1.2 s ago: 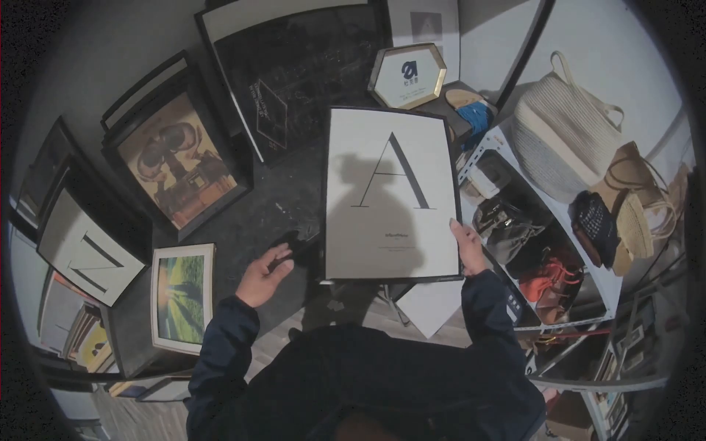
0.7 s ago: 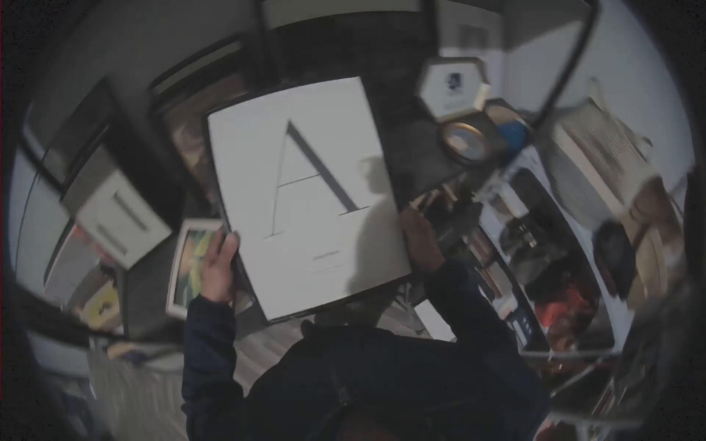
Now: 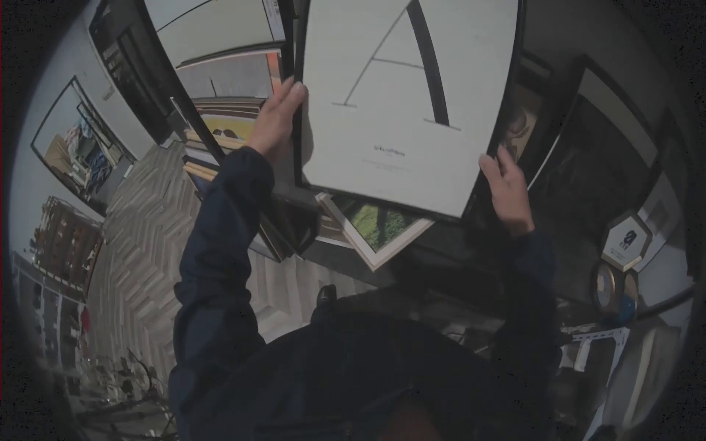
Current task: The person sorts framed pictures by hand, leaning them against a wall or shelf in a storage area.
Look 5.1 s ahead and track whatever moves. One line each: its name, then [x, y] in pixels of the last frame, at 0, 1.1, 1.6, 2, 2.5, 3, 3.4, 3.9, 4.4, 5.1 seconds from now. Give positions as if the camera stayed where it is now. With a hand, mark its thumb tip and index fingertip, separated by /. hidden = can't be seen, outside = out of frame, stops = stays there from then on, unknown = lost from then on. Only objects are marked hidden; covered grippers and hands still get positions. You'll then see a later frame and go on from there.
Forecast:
black-framed letter A print: [399, 97] [346, 80] [348, 80] [348, 78] [350, 75] [360, 77] [351, 75] [356, 79] [315, 82] [299, 92]
left hand: [300, 89]/[296, 87] [293, 88]/[295, 87] [297, 89]/[297, 90] [299, 88]/[302, 88] [296, 86]/[301, 81] [308, 94]/[315, 95] [300, 88]/[308, 92] [304, 94]/[307, 98] [292, 110]/[287, 105] [199, 176]/[214, 153]
right hand: [485, 154]/[496, 148] [390, 120]/[409, 119] [391, 118]/[409, 118] [386, 109]/[396, 116] [392, 116]/[411, 113] [401, 116]/[417, 113] [391, 107]/[401, 108] [400, 114]/[418, 112] [405, 115]/[421, 110] [375, 108]/[405, 102]

